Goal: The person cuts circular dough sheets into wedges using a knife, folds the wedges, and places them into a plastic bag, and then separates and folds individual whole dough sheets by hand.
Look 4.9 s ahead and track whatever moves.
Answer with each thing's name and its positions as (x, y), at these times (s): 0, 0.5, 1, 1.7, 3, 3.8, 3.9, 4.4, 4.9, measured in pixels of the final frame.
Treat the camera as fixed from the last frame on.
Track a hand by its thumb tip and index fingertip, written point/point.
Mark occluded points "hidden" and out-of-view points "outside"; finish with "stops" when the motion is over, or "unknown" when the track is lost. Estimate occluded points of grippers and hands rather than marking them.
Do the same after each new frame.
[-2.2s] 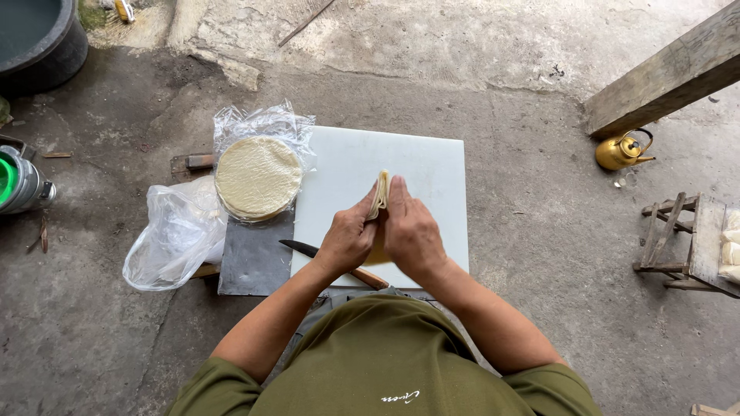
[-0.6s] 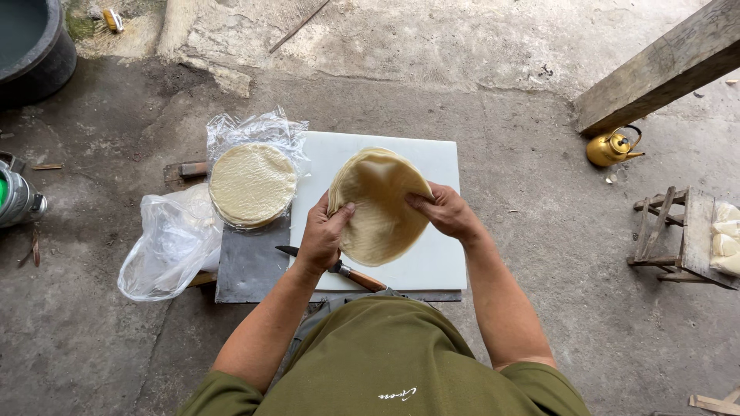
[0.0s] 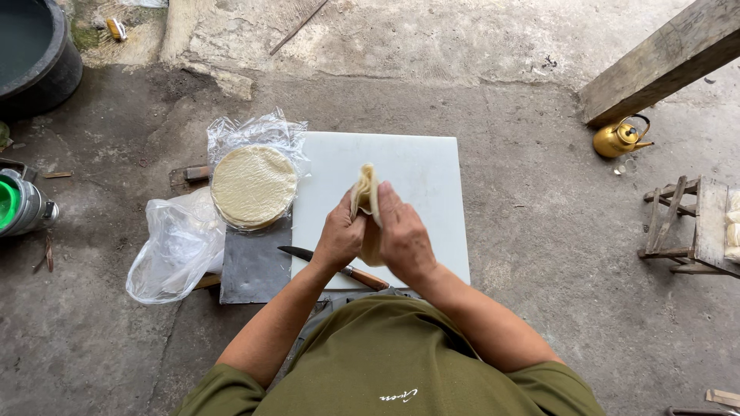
small stack of round dough sheets: (367, 210) (377, 233) (355, 225) (352, 216) (339, 208) (331, 199) stops
thin round dough sheet: hidden hidden hidden (368, 214) (417, 209) (410, 194) (402, 201) (408, 200) (411, 212)
left hand: (364, 209)/(368, 182) (346, 206)/(362, 203) (336, 218)/(340, 218) (332, 209)/(336, 210) (307, 198)/(307, 200) (301, 199)/(297, 198) stops
right hand: (383, 210)/(385, 173) (388, 207)/(369, 187) (352, 213)/(354, 212) (376, 202)/(375, 208) (456, 196)/(453, 200) (400, 212)/(396, 210) (391, 226)/(386, 221) (413, 235)/(407, 229) (427, 180)/(433, 174)

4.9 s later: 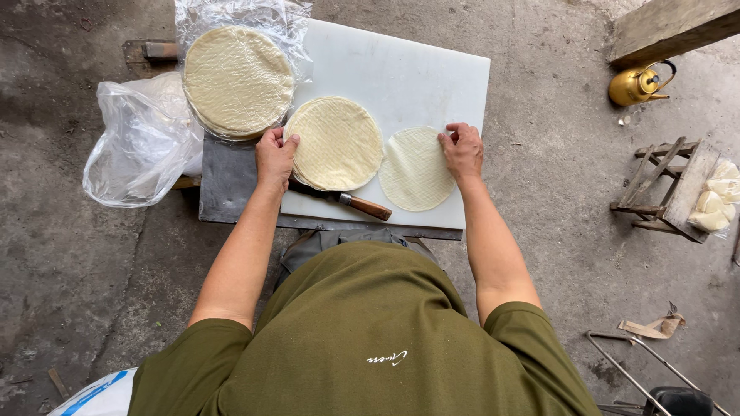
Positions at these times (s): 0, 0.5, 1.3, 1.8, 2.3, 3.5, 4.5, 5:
thin round dough sheet: hidden hidden hidden (325, 140) (355, 142) (495, 111) (388, 192) (382, 183)
left hand: (298, 135)/(289, 130) (297, 135)/(293, 131) (312, 138)/(314, 135) (309, 138)/(301, 124) (318, 145)/(311, 124) (341, 151)/(333, 134) (392, 204)/(394, 154) (389, 201)/(389, 159)
right hand: (442, 136)/(450, 130) (443, 142)/(449, 140) (326, 147)/(329, 143) (333, 145)/(334, 148) (364, 134)/(363, 131) (466, 142)/(461, 136) (386, 199)/(382, 193) (391, 189)/(386, 190)

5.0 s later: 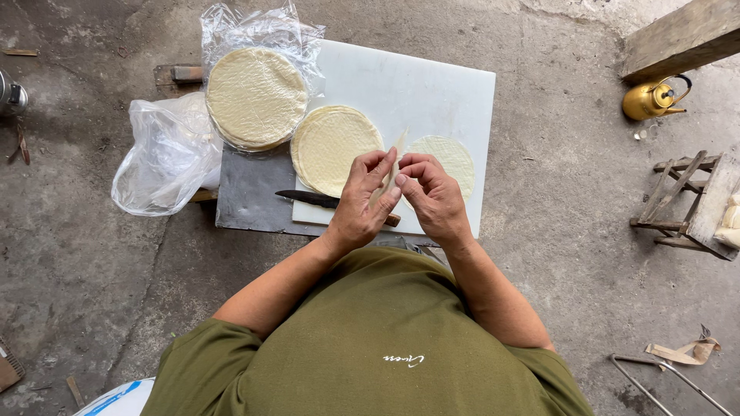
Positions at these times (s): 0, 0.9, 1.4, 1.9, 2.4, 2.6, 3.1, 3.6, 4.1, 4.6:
thin round dough sheet: (390, 173) (392, 185) (389, 155) (377, 186) (386, 189) (414, 181) (402, 170) (404, 186) (408, 177) (406, 173)
left hand: (398, 191)/(396, 149) (380, 180)/(386, 181) (404, 212)/(402, 204) (380, 173)/(376, 181) (350, 170)/(354, 158) (364, 169)/(362, 162) (387, 185)/(390, 160) (396, 206)/(396, 178) (394, 207)/(392, 196) (389, 200)/(389, 195)
right hand: (399, 179)/(395, 181) (410, 181)/(413, 168) (407, 185)/(409, 175) (388, 225)/(393, 218) (416, 193)/(412, 170) (406, 186)/(410, 176) (391, 215)/(389, 188) (411, 198)/(402, 184) (402, 201)/(398, 194) (403, 198)/(396, 189)

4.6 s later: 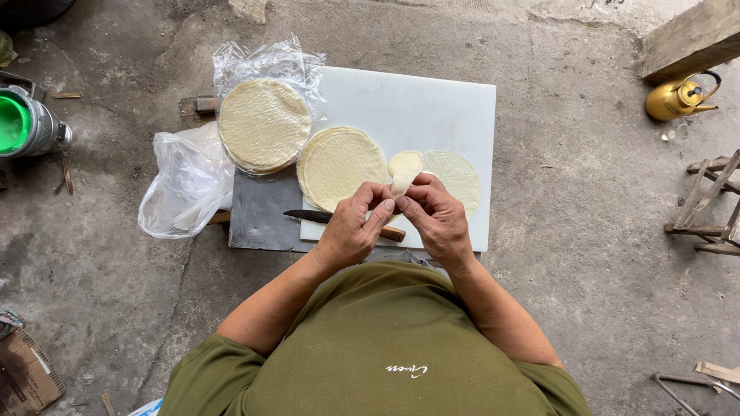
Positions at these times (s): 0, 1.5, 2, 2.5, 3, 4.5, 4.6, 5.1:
thin round dough sheet: (404, 178) (389, 159) (418, 176) (416, 153) (418, 168) (447, 145) stops
thin round dough sheet: hidden (386, 176) (353, 195) (294, 181) (283, 182) (347, 153) (384, 161) (419, 183)
left hand: (388, 205)/(389, 201) (365, 161)/(383, 168) (320, 162)/(334, 165) (285, 154)/(297, 148) (274, 156)/(284, 150) (357, 149)/(366, 146) (409, 186)/(404, 169) (385, 182)/(381, 194)
right hand: (401, 202)/(395, 195) (403, 168)/(393, 165) (477, 172)/(465, 171) (466, 153)/(452, 149) (450, 188)/(456, 172) (447, 168)/(422, 167) (458, 165)/(410, 160) (438, 180)/(426, 168)

